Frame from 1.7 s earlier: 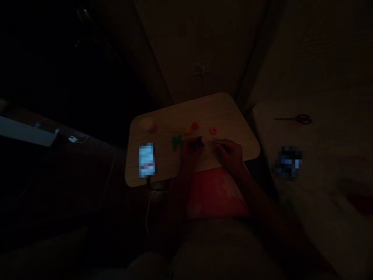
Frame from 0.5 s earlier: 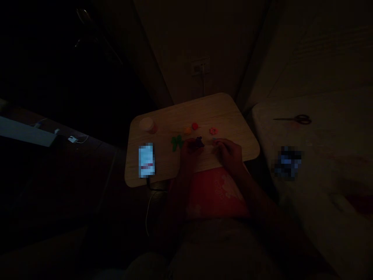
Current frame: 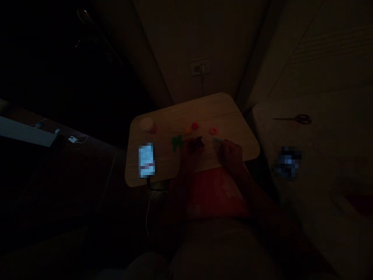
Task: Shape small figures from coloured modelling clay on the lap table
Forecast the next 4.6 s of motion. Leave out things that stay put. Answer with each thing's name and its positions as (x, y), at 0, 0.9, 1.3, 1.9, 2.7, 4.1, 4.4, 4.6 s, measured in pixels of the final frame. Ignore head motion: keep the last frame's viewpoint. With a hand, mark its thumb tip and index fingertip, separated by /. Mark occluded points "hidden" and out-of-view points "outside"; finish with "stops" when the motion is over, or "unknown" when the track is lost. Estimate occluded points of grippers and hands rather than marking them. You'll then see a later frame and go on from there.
dark purple clay piece: (199, 142) (199, 142) (199, 142) (199, 141) (203, 142) (210, 145) (203, 144) (180, 147)
teal sculpting tool: (219, 141) (217, 141) (218, 141) (219, 141) (217, 141) (215, 141) (216, 141) (229, 145)
left hand: (204, 148)/(195, 142) (205, 148)/(195, 142) (204, 148)/(195, 141) (204, 147)/(195, 141) (207, 148)/(199, 142) (214, 154)/(205, 149) (206, 150)/(197, 144) (182, 151)/(177, 147)
right hand: (222, 141)/(222, 154) (216, 145)/(214, 142) (216, 144)/(213, 144) (217, 144)/(216, 150) (214, 147)/(214, 143) (212, 148)/(215, 149) (217, 146)/(217, 149) (202, 143)/(202, 144)

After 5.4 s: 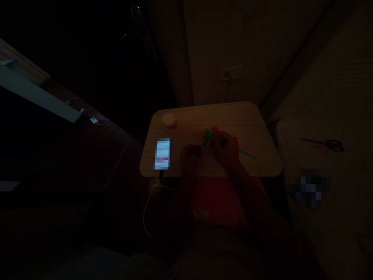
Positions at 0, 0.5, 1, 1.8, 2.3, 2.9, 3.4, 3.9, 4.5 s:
green clay figure: (208, 136) (235, 137) (235, 140) (229, 144) (230, 143) (224, 144) stops
dark purple clay piece: (212, 146) (220, 145) (220, 146) hidden hidden hidden hidden hidden hidden
left hand: (197, 151)/(194, 147) (222, 148)/(218, 143) (225, 148)/(219, 144) (226, 149)/(221, 145) (227, 149)/(217, 145) (223, 147)/(215, 147) (224, 148)/(216, 144) (225, 150)/(216, 144) (219, 146)/(216, 144)
right hand: (212, 140)/(211, 138) (233, 140)/(237, 138) (231, 144)/(239, 138) (225, 146)/(228, 140) (227, 144)/(230, 139) (223, 145)/(228, 140) stops

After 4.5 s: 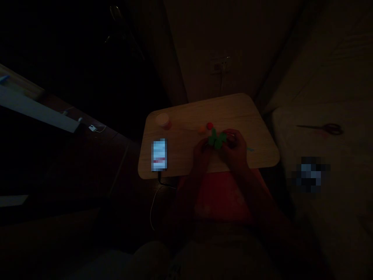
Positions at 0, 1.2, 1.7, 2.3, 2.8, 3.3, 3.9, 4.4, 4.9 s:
right hand: (218, 142)/(224, 134) (219, 141)/(218, 142) (217, 143)/(218, 144) (218, 141)/(220, 141) (220, 141)/(220, 143) (222, 140)/(221, 138) (217, 146)/(216, 143) unknown

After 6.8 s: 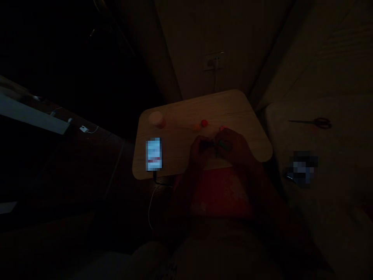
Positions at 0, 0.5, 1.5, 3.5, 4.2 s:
green clay figure: (222, 145) (221, 144) (224, 146) (216, 136) (212, 120)
dark purple clay piece: (207, 145) (209, 145) (210, 146) (212, 141) (209, 128)
left hand: (213, 147)/(209, 143) (214, 146)/(210, 143) (216, 148)/(212, 144) (211, 143)/(204, 138) (204, 115)/(202, 121)
right hand: (218, 147)/(215, 145) (217, 146)/(215, 143) (218, 146)/(215, 145) (218, 132)/(221, 130) (217, 113)/(219, 116)

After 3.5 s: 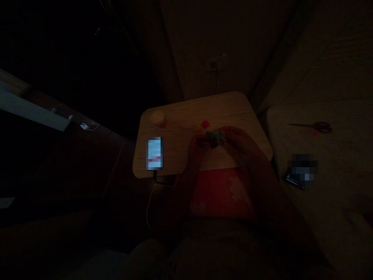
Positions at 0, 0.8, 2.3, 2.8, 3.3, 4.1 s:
green clay figure: (217, 137) (214, 121) (226, 97) (235, 103) (228, 111) (218, 124)
dark purple clay piece: (213, 142) (210, 129) (220, 106) (228, 111) (224, 118) (217, 128)
left hand: (211, 144)/(205, 139) (205, 116)/(203, 122) (211, 130)/(210, 130) (214, 148)/(215, 139) (209, 140)/(210, 138) (202, 129)/(195, 132)
right hand: (219, 133)/(222, 132) (218, 114)/(221, 118) (227, 100)/(230, 99) (234, 103)/(233, 104) unknown

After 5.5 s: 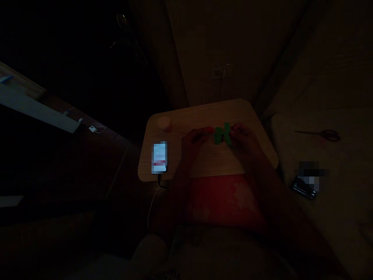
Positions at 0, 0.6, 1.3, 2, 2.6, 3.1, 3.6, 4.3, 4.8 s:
green clay figure: (223, 135) (222, 135) (223, 136) (223, 137) (222, 138) (219, 139) (220, 139) (223, 142) (224, 142)
left hand: (208, 136)/(207, 131) (207, 132)/(209, 137) (211, 140)/(203, 143) (212, 140)/(209, 138) (214, 141)/(213, 138) stops
right hand: (229, 133)/(235, 131) (229, 134)/(234, 132) (229, 134)/(234, 132) (229, 134)/(234, 132) (228, 135)/(233, 134) (221, 140)/(226, 133) (216, 141)/(224, 135) (217, 142)/(220, 133) (216, 143)/(219, 135)

